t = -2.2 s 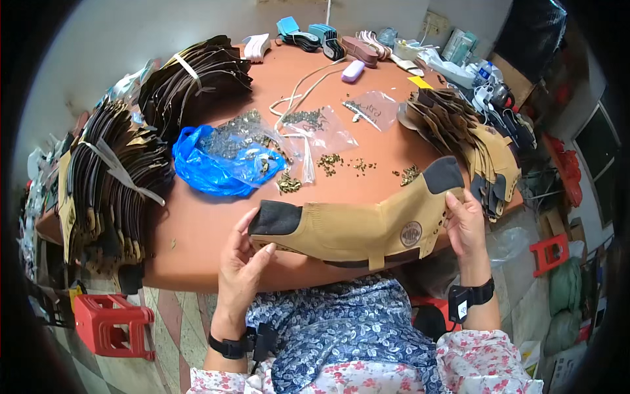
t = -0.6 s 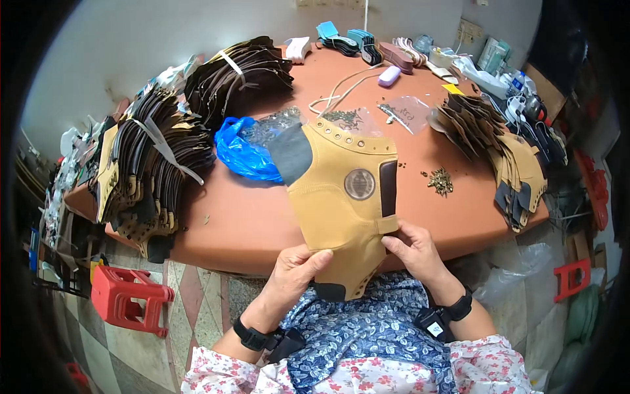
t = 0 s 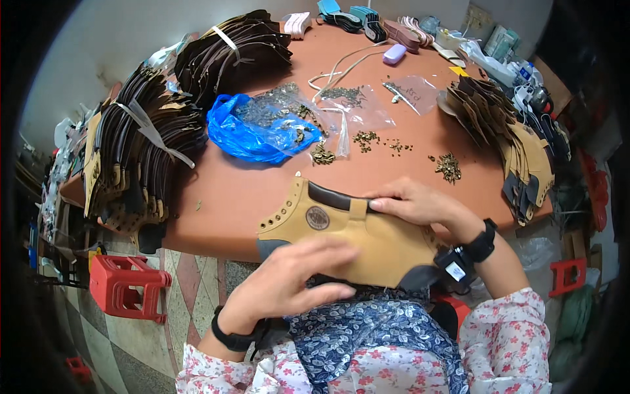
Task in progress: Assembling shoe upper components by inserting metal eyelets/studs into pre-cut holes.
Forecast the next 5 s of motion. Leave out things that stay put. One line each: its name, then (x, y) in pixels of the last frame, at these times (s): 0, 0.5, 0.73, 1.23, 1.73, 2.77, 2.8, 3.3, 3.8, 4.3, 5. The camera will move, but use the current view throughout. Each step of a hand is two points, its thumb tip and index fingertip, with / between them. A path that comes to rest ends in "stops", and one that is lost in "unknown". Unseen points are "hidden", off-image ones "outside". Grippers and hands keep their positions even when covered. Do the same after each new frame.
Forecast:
tan leather shoe upper: (352, 244) (337, 228) (348, 223) stops
small brass lace hook: hidden hidden hidden hidden hidden (414, 183) (412, 183) (393, 178) stops
left hand: (346, 296)/(356, 250) (369, 256)/(359, 210) (374, 267)/(368, 207) (383, 269)/(372, 205) (383, 267)/(378, 203) (389, 262)/(379, 202) (390, 260)/(379, 201) (391, 240)/(381, 190) (388, 239)/(381, 191) (389, 238)/(382, 189) (402, 236)/(388, 184)
right hand: (373, 205)/(359, 198) (392, 261)/(381, 250) (413, 365)/(419, 366) (457, 172)/(454, 165) (432, 170)/(435, 168) (418, 183)/(422, 182) (416, 183)/(420, 182) (398, 179)/(402, 180) (399, 186)/(398, 180) (404, 192)/(399, 181) (404, 193)/(398, 182)

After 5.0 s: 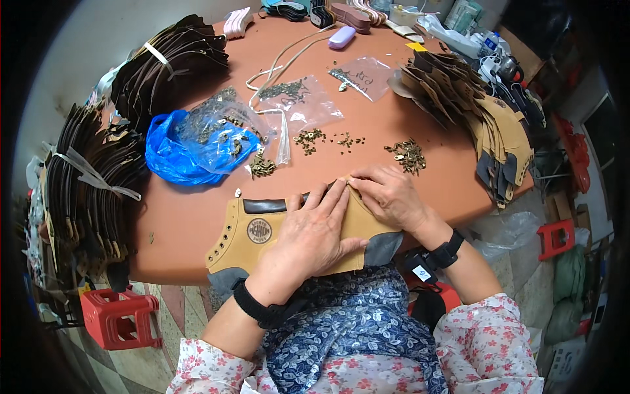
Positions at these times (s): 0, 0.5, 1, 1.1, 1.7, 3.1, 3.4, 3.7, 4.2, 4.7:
right hand: (363, 192)/(354, 182) (363, 194)/(357, 183) (363, 194)/(356, 183) (362, 193)/(356, 183) (363, 164)/(360, 157) (359, 179)/(358, 174) stops

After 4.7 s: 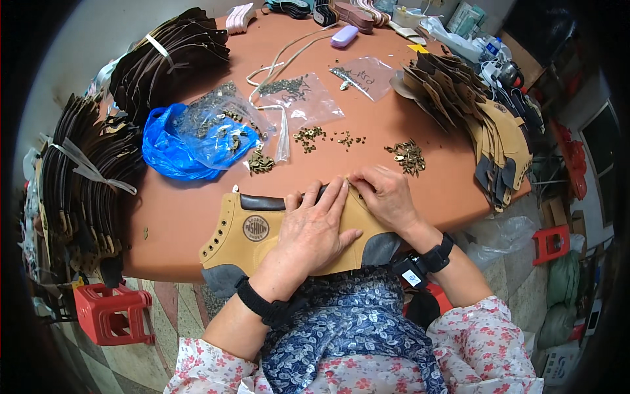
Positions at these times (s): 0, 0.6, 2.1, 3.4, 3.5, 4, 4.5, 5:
small brass lace hook: hidden hidden hidden hidden hidden (396, 159) (357, 193) (357, 190)
right hand: (356, 181)/(357, 178) (354, 184)/(355, 179) (359, 188)/(354, 178) (402, 172)/(401, 158) (401, 170)/(400, 157) (399, 160)/(400, 158) (359, 183)/(355, 189) (360, 183)/(361, 190)

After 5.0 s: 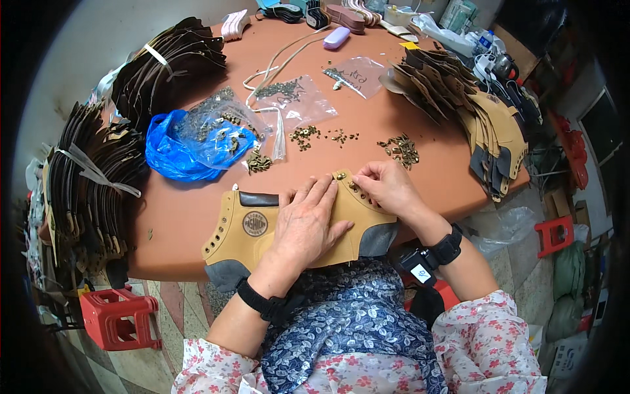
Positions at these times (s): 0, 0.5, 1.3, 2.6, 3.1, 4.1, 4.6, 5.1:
right hand: (355, 179)/(357, 186) (352, 180)/(353, 182) (355, 187)/(359, 183) (355, 184)/(352, 181) (365, 172)/(360, 169) (353, 137)/(353, 134) (351, 140)/(352, 137) (356, 179)/(356, 175)

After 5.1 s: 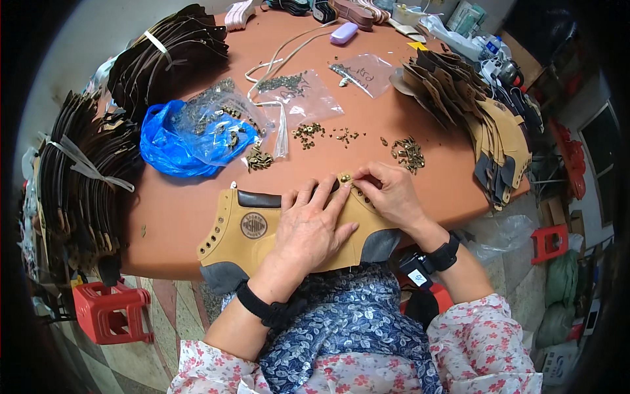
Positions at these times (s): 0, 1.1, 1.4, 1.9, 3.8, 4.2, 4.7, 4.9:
left hand: (352, 226)/(345, 185) (350, 226)/(344, 186) (351, 226)/(345, 185) (352, 227)/(340, 185) (350, 223)/(332, 180) stops
right hand: (359, 181)/(359, 177) (357, 184)/(357, 180) (360, 188)/(359, 183) (363, 198)/(355, 187) (350, 170)/(350, 166) (357, 176)/(355, 167) (349, 192)/(349, 175) (351, 192)/(347, 178)

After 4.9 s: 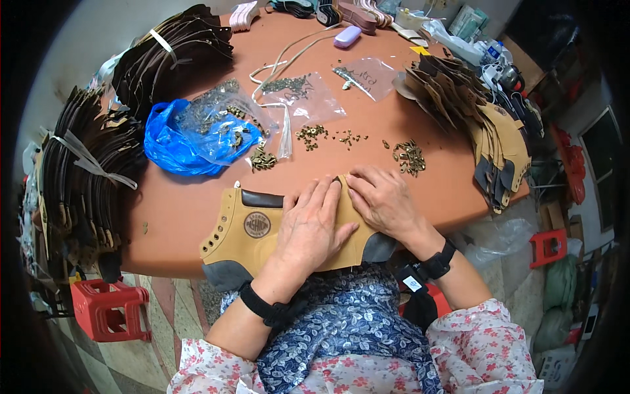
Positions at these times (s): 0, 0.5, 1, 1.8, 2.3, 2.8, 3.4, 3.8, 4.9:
right hand: (353, 193)/(350, 179) (350, 176)/(358, 171) (348, 181)/(359, 171) (354, 189)/(358, 167) (356, 187)/(360, 164) (291, 216)/(289, 186) (293, 225)/(281, 202) (291, 226)/(281, 203) unknown

